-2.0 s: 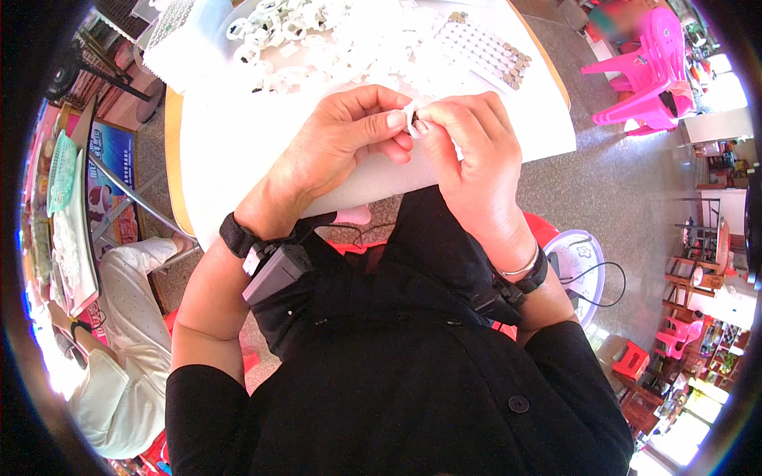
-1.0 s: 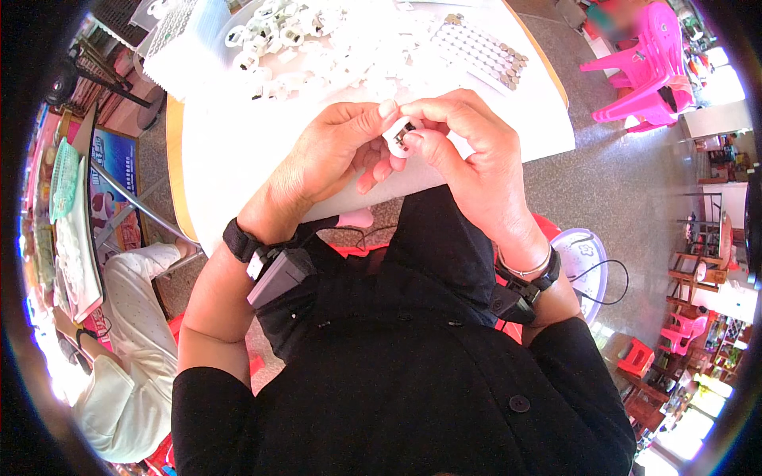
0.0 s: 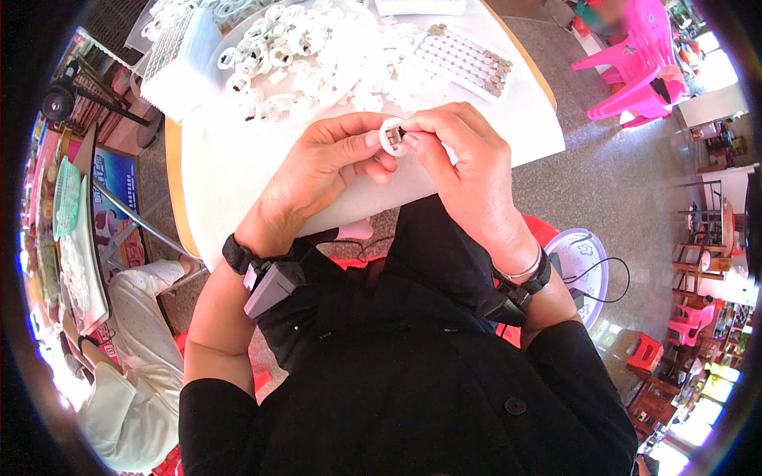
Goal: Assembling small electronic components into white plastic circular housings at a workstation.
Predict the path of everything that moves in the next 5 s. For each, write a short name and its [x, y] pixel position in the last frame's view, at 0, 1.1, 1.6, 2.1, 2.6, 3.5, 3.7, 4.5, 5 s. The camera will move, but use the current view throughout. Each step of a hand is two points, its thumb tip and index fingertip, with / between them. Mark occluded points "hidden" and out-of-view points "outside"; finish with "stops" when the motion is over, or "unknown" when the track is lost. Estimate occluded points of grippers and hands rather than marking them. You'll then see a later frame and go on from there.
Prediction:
white round plastic housing: [394, 137] [392, 136] [394, 131] [391, 128] [387, 127] [389, 128] [390, 127] [393, 134] [373, 116]
left hand: [373, 133]/[397, 125] [377, 132]/[397, 129] [375, 129]/[396, 120] [371, 123]/[394, 115] [366, 122]/[387, 115] [373, 122]/[395, 119] [371, 121]/[393, 119] [379, 128]/[401, 126] [349, 114]/[374, 106]
right hand: [426, 138]/[417, 123] [402, 153]/[409, 136] [404, 155]/[414, 129] [392, 155]/[406, 124] [404, 144]/[416, 134] [410, 135]/[412, 123] [415, 133]/[414, 118] [406, 133]/[411, 125] [459, 120]/[457, 112]

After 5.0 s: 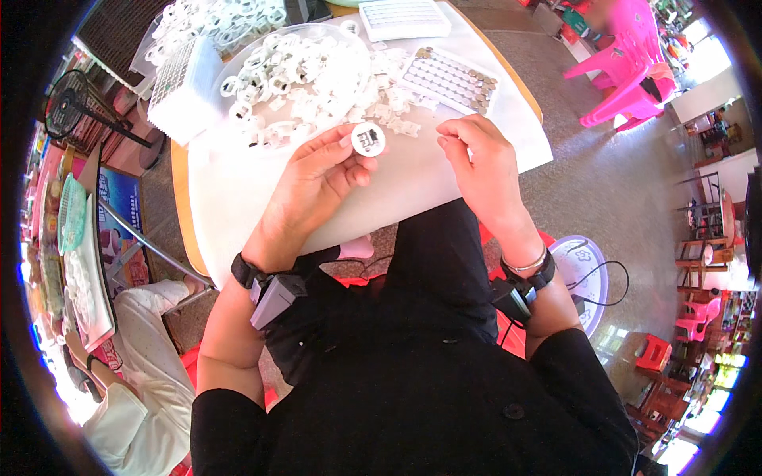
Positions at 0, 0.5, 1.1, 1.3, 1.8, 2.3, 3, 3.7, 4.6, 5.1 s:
white round plastic housing: [368, 139] [376, 149] [378, 148] [377, 147] [383, 148] [383, 153] [391, 153] stops
small white plastic cover: hidden hidden [411, 169] [411, 169] [420, 141] [386, 155] [392, 155] [389, 162] stops
left hand: [346, 139]/[369, 130] [354, 143]/[376, 137] [354, 141]/[378, 135] [356, 141]/[377, 136] [361, 144]/[382, 137] [365, 148]/[387, 140] [371, 147]/[389, 140] [380, 165]/[387, 149] [385, 161]/[386, 162] [382, 153]/[383, 152]
right hand: [448, 139]/[447, 132] [429, 135]/[428, 124] [431, 178]/[424, 159] [444, 166]/[442, 148] [434, 157]/[434, 144] [408, 160]/[401, 151] [400, 161]/[403, 143] [399, 166]/[404, 151] [401, 165]/[399, 153] [404, 156]/[401, 145]

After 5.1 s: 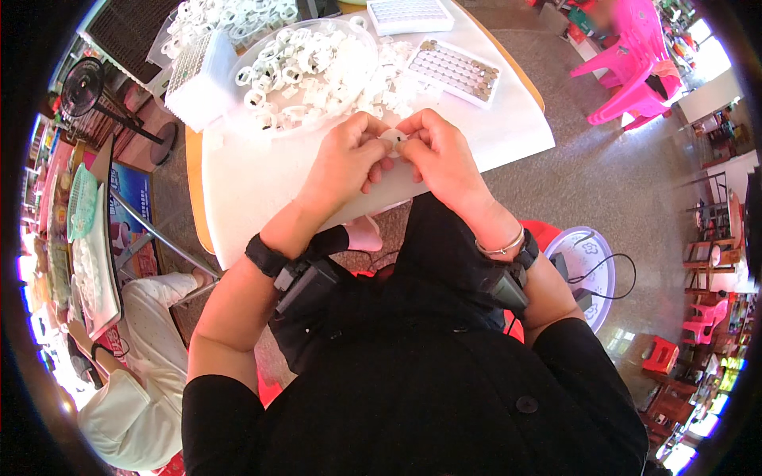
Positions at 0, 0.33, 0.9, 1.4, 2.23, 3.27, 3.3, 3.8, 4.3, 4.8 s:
white round plastic housing: hidden hidden hidden [306, 120] [354, 129] [387, 129] [387, 127] [396, 129] [394, 119] [399, 121]
silver button cell batteries: hidden hidden hidden hidden hidden hidden hidden hidden [436, 90] [401, 118]
left hand: [387, 137]/[388, 137] [366, 135]/[380, 136] [360, 153]/[374, 155] [362, 150]/[376, 149] [338, 142]/[366, 130] [380, 137]/[391, 124] [380, 135]/[391, 122] [380, 121]/[399, 123] [377, 118]/[403, 117] [383, 122]/[405, 121]
right hand: [408, 140]/[406, 130] [413, 132]/[402, 126] outside [304, 120]/[302, 108] [376, 139]/[359, 106] [404, 127]/[403, 131] [406, 126]/[406, 131] [486, 75]/[483, 75] [445, 89]/[437, 83] [414, 116]/[405, 105]

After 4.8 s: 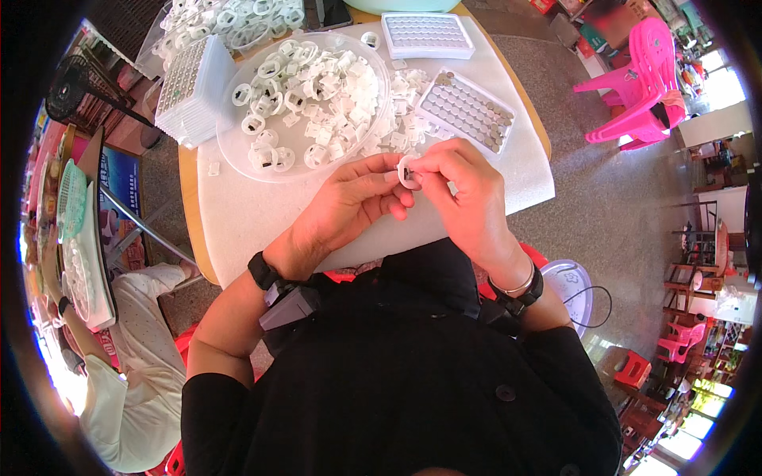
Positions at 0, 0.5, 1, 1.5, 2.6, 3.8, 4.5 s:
white round plastic housing: [408, 171] [410, 175] [414, 185] [410, 180] [408, 192] [408, 177] [413, 190]
silver button cell batteries: [412, 174] [414, 177] [416, 185] [413, 181] [408, 192] [410, 178] [414, 192]
left hand: [392, 173]/[414, 171] [397, 178]/[416, 170] [396, 184]/[416, 177] [396, 179]/[416, 170] [390, 190]/[412, 182] [392, 180]/[414, 173] [401, 193]/[420, 183]
right hand: [425, 173]/[418, 161] [429, 176]/[423, 165] [425, 182]/[426, 174] [431, 179]/[425, 172] [425, 183]/[423, 175] [425, 179]/[425, 172] [421, 189]/[416, 175]

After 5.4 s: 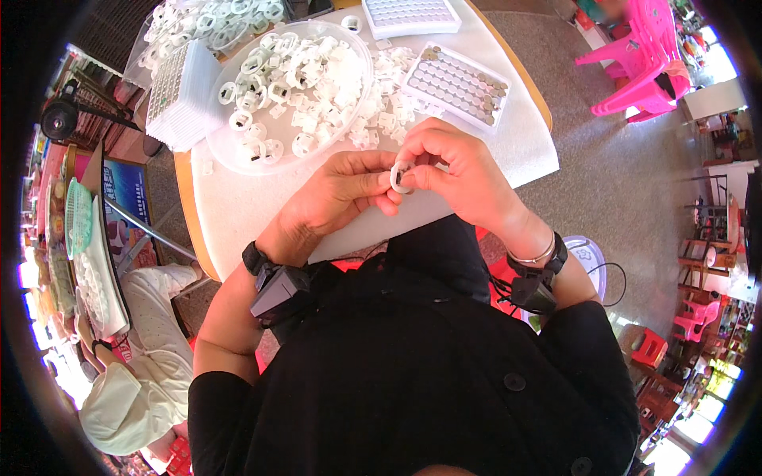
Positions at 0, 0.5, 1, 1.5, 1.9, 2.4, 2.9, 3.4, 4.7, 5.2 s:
white round plastic housing: [401, 177] [396, 169] [396, 165] [395, 161] [392, 160] [393, 158] [393, 165] [402, 151] [406, 182] [405, 180]
silver button cell batteries: hidden hidden hidden hidden hidden hidden [394, 165] [402, 153] [405, 183] [404, 182]
left hand: [389, 174]/[412, 167] [381, 165]/[404, 162] [381, 161]/[403, 157] [377, 158]/[401, 152] [383, 160]/[402, 152] [376, 158]/[395, 146] [370, 143]/[386, 178] [383, 154]/[403, 138] [386, 175]/[409, 172] [385, 173]/[408, 170]
right hand: [409, 176]/[407, 171] [404, 171]/[400, 162] [404, 159]/[398, 157] [410, 164]/[403, 144] [403, 166]/[400, 148] [399, 174]/[408, 155] [406, 156]/[397, 143] [413, 145]/[419, 149] [443, 147]/[428, 133] [440, 157]/[437, 140]

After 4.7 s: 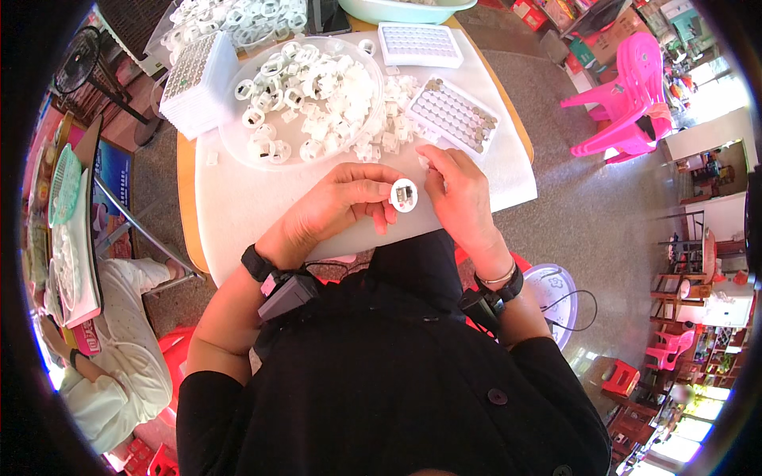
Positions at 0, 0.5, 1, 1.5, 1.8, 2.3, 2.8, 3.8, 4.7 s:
white round plastic housing: [404, 195] [402, 194] [401, 184] stops
small white plastic cover: [424, 161] [415, 169] [422, 156] [404, 178] [406, 177] [406, 179] [404, 182] stops
left hand: [387, 186]/[406, 188] [386, 184]/[406, 185] [385, 177]/[405, 177] [386, 175]/[406, 170] [388, 175]/[407, 170] [393, 177]/[408, 174] [392, 177]/[406, 176] [389, 177]/[393, 169] [394, 182]/[400, 176]
right hand: [436, 170]/[425, 155] [432, 178]/[432, 163] [431, 163]/[431, 155] [423, 185]/[418, 177] [427, 183]/[422, 176] [423, 186]/[419, 172] [419, 183]/[412, 172] [411, 184]/[411, 170] [412, 180]/[412, 174]

